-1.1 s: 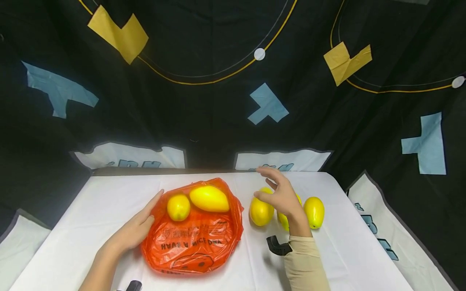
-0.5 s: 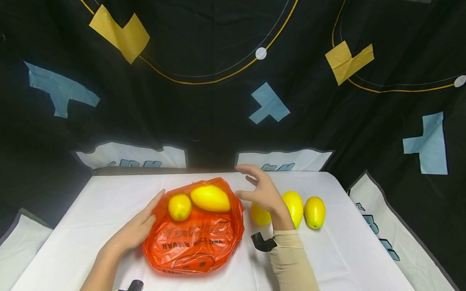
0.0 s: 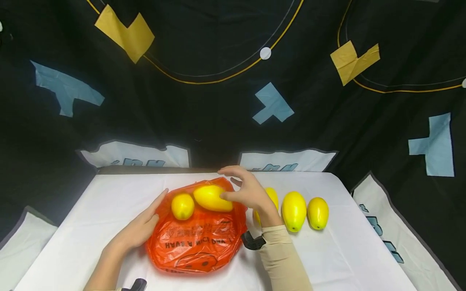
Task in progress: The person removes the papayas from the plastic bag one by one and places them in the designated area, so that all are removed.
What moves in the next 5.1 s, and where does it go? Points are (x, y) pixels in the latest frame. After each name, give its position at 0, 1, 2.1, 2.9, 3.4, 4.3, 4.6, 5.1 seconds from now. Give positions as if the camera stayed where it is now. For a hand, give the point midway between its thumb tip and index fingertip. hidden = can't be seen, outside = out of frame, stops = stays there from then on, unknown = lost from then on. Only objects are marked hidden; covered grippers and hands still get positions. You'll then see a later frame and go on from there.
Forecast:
large yellow papaya: (213, 198) (212, 200) (209, 208) (208, 210) (213, 208) (229, 201) (236, 202) (248, 206)
right hand: (214, 183) (203, 198) (200, 208) (200, 209) (205, 207) (221, 199) (228, 199) (240, 203)

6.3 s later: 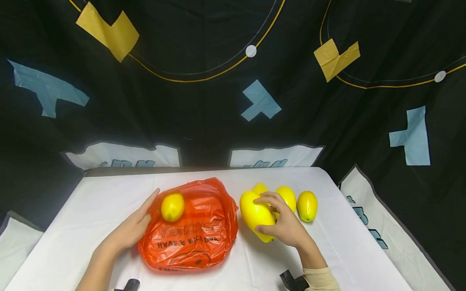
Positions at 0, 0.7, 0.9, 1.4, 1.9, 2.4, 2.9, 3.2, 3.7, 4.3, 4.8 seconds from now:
large yellow papaya: (258, 217) (261, 226) (263, 230) (267, 240) (268, 247) stops
right hand: (250, 214) (253, 224) (255, 228) (258, 238) (259, 243) (263, 241) (265, 236) (267, 229) (265, 211) (253, 194) (234, 183)

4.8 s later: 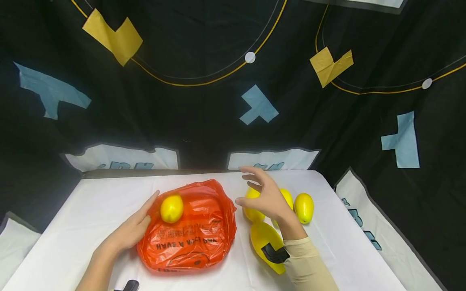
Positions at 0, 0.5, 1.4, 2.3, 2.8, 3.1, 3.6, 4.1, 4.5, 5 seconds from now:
right hand: (233, 184) (221, 179) (197, 180) (176, 191) (168, 196) (165, 200) (162, 206) (159, 208) (160, 212) (166, 212)

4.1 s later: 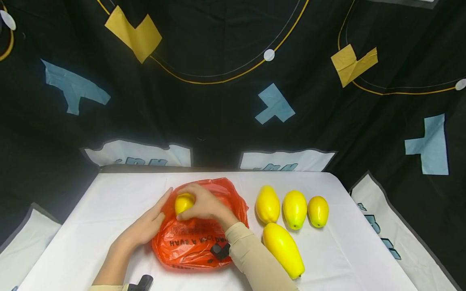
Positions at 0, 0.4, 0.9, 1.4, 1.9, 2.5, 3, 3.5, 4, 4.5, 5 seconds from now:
small yellow papaya: (186, 205) (187, 206) (190, 207) (196, 205) (201, 197) (213, 183) (231, 174) (247, 174) (263, 176) (271, 180) (279, 184)
right hand: (173, 205) (174, 209) (180, 210) (186, 206) (193, 199) (205, 185) (225, 177) (241, 177) (257, 179) (265, 184) (273, 189)

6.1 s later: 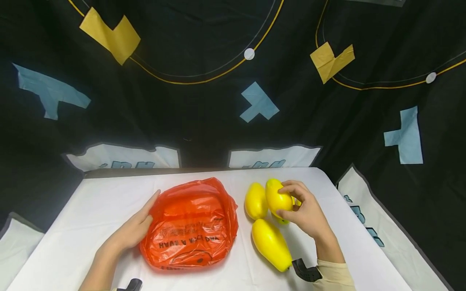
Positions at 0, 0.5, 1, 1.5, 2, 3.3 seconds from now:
small yellow papaya: (279, 198) (283, 206) (285, 213) (288, 220) (290, 229) (294, 237)
right hand: (272, 201) (277, 208) (279, 215) (281, 221) (282, 230) (288, 235)

